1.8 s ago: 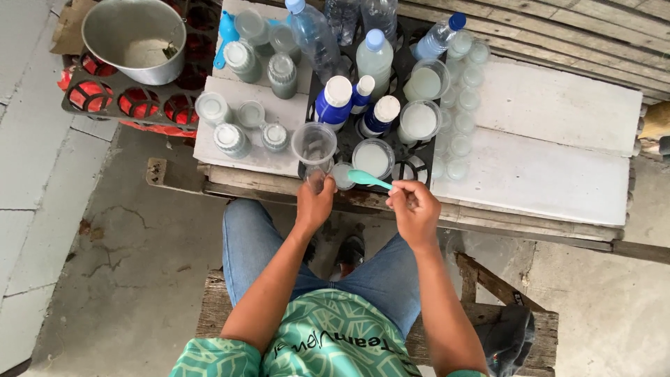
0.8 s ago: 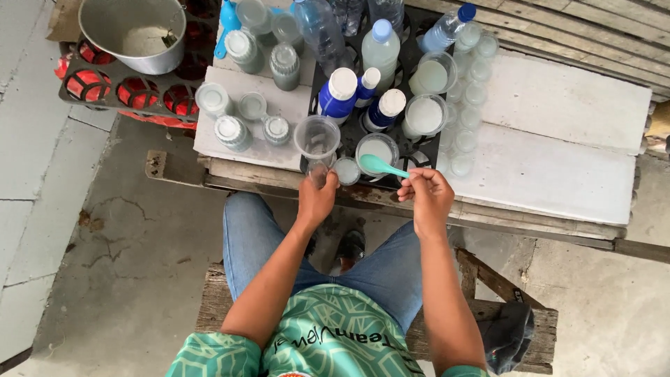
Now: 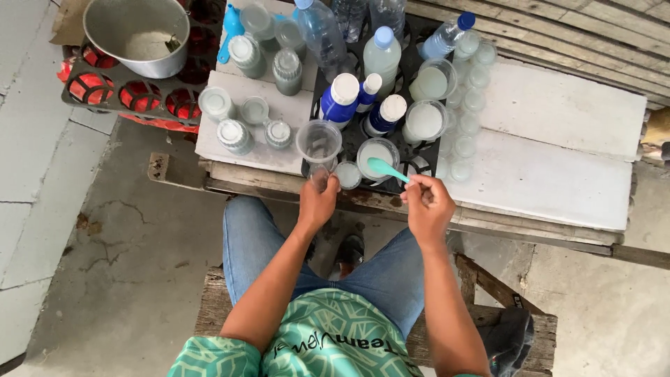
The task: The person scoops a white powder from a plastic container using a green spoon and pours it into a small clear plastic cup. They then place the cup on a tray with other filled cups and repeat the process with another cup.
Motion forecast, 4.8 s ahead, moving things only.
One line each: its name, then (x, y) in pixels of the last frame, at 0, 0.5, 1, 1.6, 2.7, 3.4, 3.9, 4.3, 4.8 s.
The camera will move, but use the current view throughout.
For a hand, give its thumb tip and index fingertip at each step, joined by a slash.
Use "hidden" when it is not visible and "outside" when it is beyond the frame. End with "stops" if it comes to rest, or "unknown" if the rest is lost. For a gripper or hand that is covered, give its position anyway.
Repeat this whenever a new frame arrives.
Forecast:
green plastic spoon: (387, 170) (385, 172) (374, 176) (382, 171) (385, 172) (381, 170) (377, 175) (373, 178) (422, 179)
right hand: (413, 183)/(410, 178) (415, 182)/(413, 179) (399, 191)/(396, 185) (408, 184)/(407, 179) (411, 190)/(408, 184) (406, 185)/(404, 179) (406, 187)/(403, 183) (388, 203)/(386, 196) (430, 208)/(434, 206)

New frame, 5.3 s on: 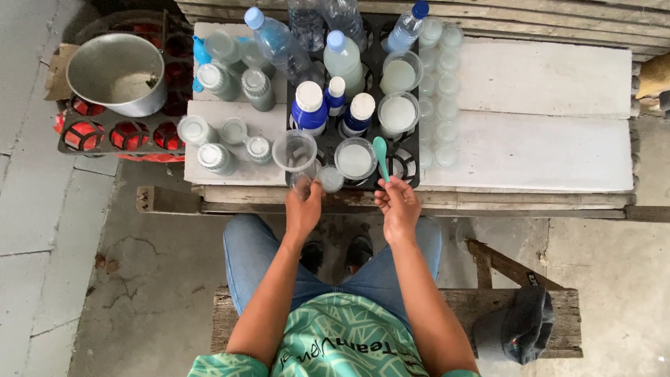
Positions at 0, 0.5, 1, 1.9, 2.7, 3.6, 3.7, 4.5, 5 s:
large empty clear plastic cup: (294, 151) (293, 152) (293, 151) (293, 149) (294, 154) (294, 153) (295, 155) (307, 163) (307, 163)
left hand: (312, 182)/(320, 195) (310, 180)/(310, 197) (311, 191)/(305, 184) (310, 184)/(308, 180) (311, 184)/(311, 179) (314, 180)/(312, 184) (314, 181)/(313, 185) (315, 190)/(315, 191) (316, 190)/(315, 190)
right hand: (387, 185)/(389, 180) (360, 206)/(366, 195) (344, 194)/(345, 182) (345, 187)/(341, 180) (338, 186)/(340, 181) (339, 183)/(339, 183) (339, 185)/(339, 185) (339, 182)/(340, 190) (338, 178)/(341, 189)

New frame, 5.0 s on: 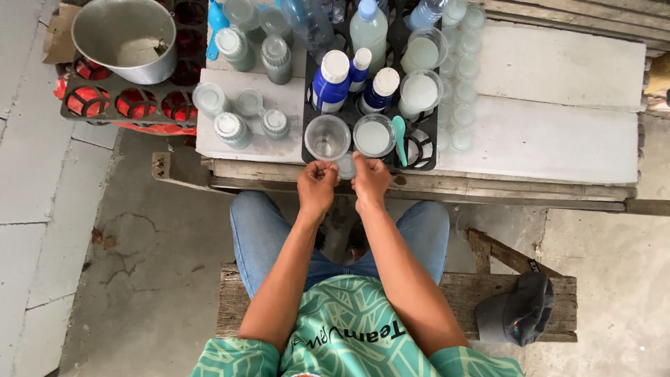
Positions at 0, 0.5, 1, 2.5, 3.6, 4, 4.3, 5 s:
small clear cup with hinged lid: (344, 165) (344, 166) (346, 166) (356, 172) (372, 196) (390, 208) (404, 202) (508, 69)
left hand: (334, 166)/(332, 167) (335, 166)/(333, 168) (334, 165)/(335, 167) (335, 169)/(338, 172) (358, 172)/(351, 183) (383, 187)/(371, 197) (396, 178)/(384, 193) (348, 154)/(351, 169)
right hand: (356, 155)/(358, 167) (352, 152)/(356, 164) (343, 154)/(356, 163) (346, 179)/(357, 169) (370, 186)/(367, 184) (386, 196)/(384, 197) (402, 206)/(398, 201) (496, 94)/(498, 92)

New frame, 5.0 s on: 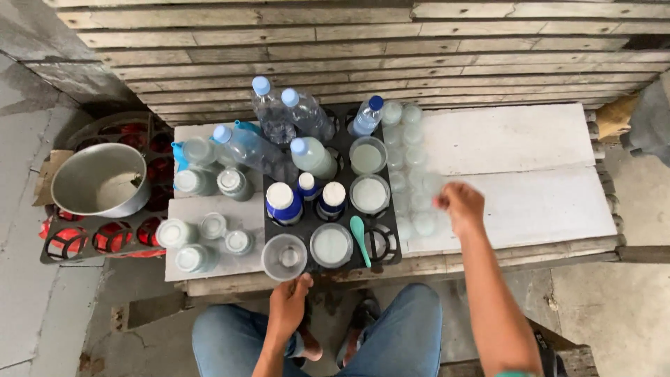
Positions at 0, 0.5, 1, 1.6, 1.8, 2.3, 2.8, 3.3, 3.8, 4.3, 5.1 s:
small clear cup with hinged lid: (431, 188) (422, 111) (415, 116) stops
small clear cup with hinged lid: (238, 241) (238, 241) (238, 241) (238, 241) (240, 242) (244, 245) (246, 240) (243, 244) (240, 241) (228, 297) (340, 324)
left hand: (307, 275)/(313, 286) (306, 273)/(314, 282) (307, 273)/(313, 278) (251, 263)/(249, 253) (257, 245)/(263, 219) (244, 255)/(253, 236) (242, 253)/(251, 234) (249, 242)/(253, 232) (250, 246)/(248, 224) (244, 294)/(215, 282) (330, 310)/(322, 302)
right hand: (442, 191)/(443, 190) (431, 117)/(429, 121) (435, 121)/(436, 119) (403, 253)/(408, 243) (369, 269)/(368, 260) (338, 297)/(335, 287) (341, 298)/(338, 290) (338, 310)/(333, 304) (338, 318)/(332, 312) (321, 330)/(316, 321) (347, 317)/(342, 310)

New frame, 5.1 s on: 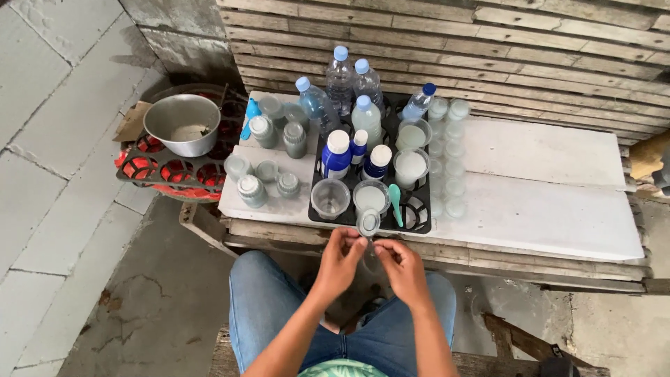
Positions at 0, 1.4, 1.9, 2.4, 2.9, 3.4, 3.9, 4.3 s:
small clear cup with hinged lid: (371, 251) (379, 233) (380, 231) (382, 239) (377, 237) (370, 231) (349, 229) (354, 229)
left hand: (363, 241)/(354, 237) (361, 229)/(369, 243) (367, 223)/(374, 235) (369, 227)/(382, 225) (365, 228)/(379, 216) (354, 226)/(363, 213) (337, 224)/(342, 227) (339, 228)/(348, 234)
right hand: (378, 248)/(373, 243) (394, 235)/(392, 223) (393, 232)/(391, 218) (393, 241)/(389, 226) (387, 235)/(385, 225) (396, 226)/(394, 218) (407, 218)/(416, 213) (396, 216)/(402, 219)

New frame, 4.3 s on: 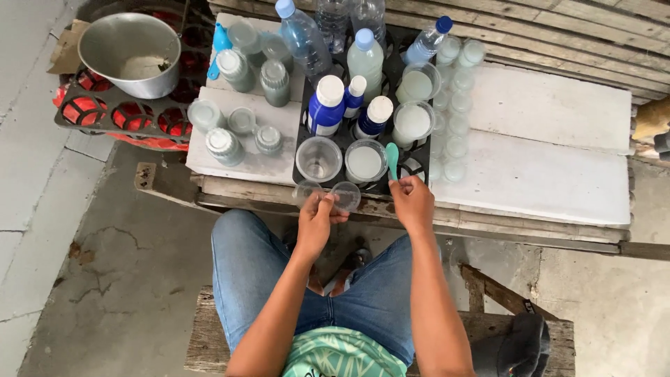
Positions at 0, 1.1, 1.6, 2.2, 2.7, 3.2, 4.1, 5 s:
green plastic spoon: (393, 161) (384, 172) (381, 170) (371, 175) (374, 175) (366, 179) (371, 175) (376, 172)
small clear cup with hinged lid: (344, 197) (339, 183) (338, 180) (340, 180) (341, 179) (341, 180) (341, 183) (338, 177)
left hand: (328, 195)/(337, 202) (323, 185)/(326, 186) (321, 182)/(327, 184) (321, 182)/(328, 186) (323, 181)/(327, 182) (324, 181)/(327, 183) (322, 185)/(327, 192) (321, 179)/(325, 187)
right hand: (392, 183)/(398, 185) (408, 188)/(406, 183) (405, 179)/(403, 175) (399, 175)/(396, 172) (404, 174)/(402, 172) (393, 182)/(393, 176) (400, 176)/(397, 170) (408, 173)/(404, 172)

